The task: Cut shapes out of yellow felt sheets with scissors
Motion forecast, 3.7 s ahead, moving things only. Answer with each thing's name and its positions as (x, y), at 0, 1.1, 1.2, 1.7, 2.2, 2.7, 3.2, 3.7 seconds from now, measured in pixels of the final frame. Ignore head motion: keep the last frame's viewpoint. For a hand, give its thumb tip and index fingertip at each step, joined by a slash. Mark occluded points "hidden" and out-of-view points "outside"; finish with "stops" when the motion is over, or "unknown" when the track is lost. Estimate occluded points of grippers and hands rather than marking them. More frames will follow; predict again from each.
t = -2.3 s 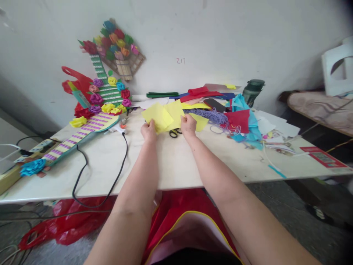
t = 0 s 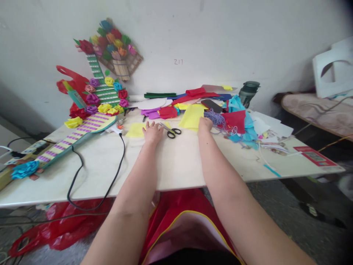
yellow felt sheet: (192, 116) (179, 114) (179, 112) (171, 123) (174, 118) (181, 114) stops
left hand: (162, 127)/(160, 124) (163, 117)/(160, 113) (164, 118)/(161, 113) (162, 119)/(160, 123) (161, 119)/(161, 122) (134, 126)/(136, 126) (137, 129)/(129, 123) (142, 126)/(144, 127)
right hand: (199, 118)/(198, 117) (187, 112)/(190, 115) (186, 112)/(190, 115) (180, 120)/(182, 120) (185, 117)/(188, 116) (189, 118)/(192, 117) stops

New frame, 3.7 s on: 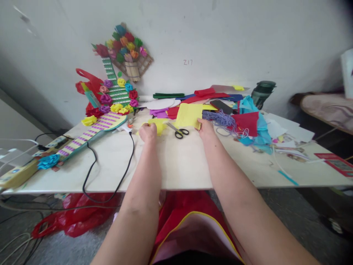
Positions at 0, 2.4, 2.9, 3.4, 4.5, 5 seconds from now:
yellow felt sheet: (189, 116) (177, 127) (176, 126) (176, 125) (177, 130) (175, 125)
yellow felt sheet: (157, 126) (143, 130) stops
right hand: (197, 119)/(199, 118) (186, 117)/(187, 123) (184, 119)/(185, 121) (182, 118)/(185, 122) (186, 114)/(180, 124) (181, 121)/(183, 123)

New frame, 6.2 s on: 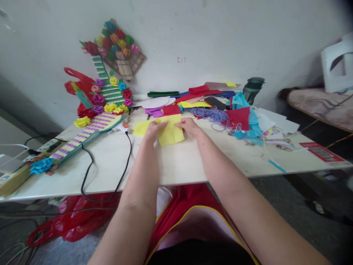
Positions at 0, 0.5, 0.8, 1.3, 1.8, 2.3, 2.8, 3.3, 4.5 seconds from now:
yellow felt sheet: (170, 130) (168, 124) (164, 122) stops
black-handled scissors: hidden hidden (177, 133) (178, 129) (183, 123) (181, 123) stops
left hand: (167, 122)/(166, 122) (166, 119)/(164, 119) (161, 117)/(160, 117) (157, 116)/(156, 117) stops
right hand: (173, 124)/(177, 126) (181, 114)/(179, 119) (178, 128)/(178, 125) (179, 130)/(177, 126) (179, 123)/(179, 123) (178, 122)/(178, 126) stops

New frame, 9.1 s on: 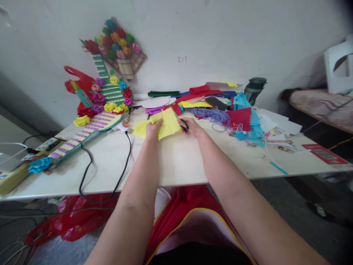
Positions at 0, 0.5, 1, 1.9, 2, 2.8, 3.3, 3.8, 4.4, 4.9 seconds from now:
yellow felt sheet: (167, 124) (167, 123) (168, 124) (168, 124) (168, 124) (169, 124) (169, 125) (158, 119) (159, 119) (166, 122)
black-handled scissors: (180, 121) (180, 122) (180, 121) (181, 120) (181, 120) (181, 119) (182, 118) (197, 116) (194, 126) (194, 128)
left hand: (163, 119)/(162, 120) (162, 118)/(161, 120) (164, 119)/(163, 120) (164, 119)/(163, 120) (164, 119)/(163, 120) (165, 120)/(164, 121) (164, 119)/(163, 120) (152, 115)/(151, 116) (152, 116)/(151, 116) (161, 117)/(160, 118)
right hand: (177, 120)/(181, 125) (176, 120)/(179, 125) (177, 119)/(180, 125) (177, 118)/(179, 123) (178, 118)/(179, 123) (178, 118)/(178, 120) (177, 117)/(179, 118) (192, 111)/(190, 116) (190, 126)/(192, 125) (196, 124)/(198, 122)

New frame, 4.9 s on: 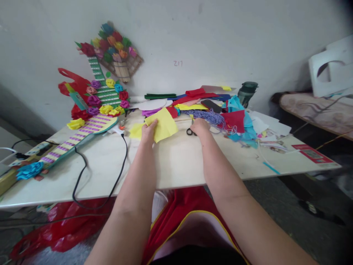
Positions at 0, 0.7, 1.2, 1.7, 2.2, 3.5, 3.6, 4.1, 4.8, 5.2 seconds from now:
yellow felt sheet: (163, 124) (168, 125) (167, 126) (169, 124) (169, 126) (172, 137) (172, 137) (173, 137) (174, 139) (175, 139)
left hand: (158, 120)/(157, 121) (156, 117)/(156, 125) (155, 117)/(155, 126) (164, 123)/(162, 124) (163, 122)/(160, 125) (169, 130)/(166, 132) (169, 131)/(166, 132) (166, 129)/(167, 125) (169, 130)/(170, 129) (170, 131)/(167, 132)
right hand: (192, 126)/(194, 124) (177, 118)/(179, 123) (178, 120)/(177, 122) (181, 118)/(179, 121) (179, 120)/(177, 122) (174, 129)/(176, 129) (174, 130)/(176, 129) (179, 127)/(175, 124) stops

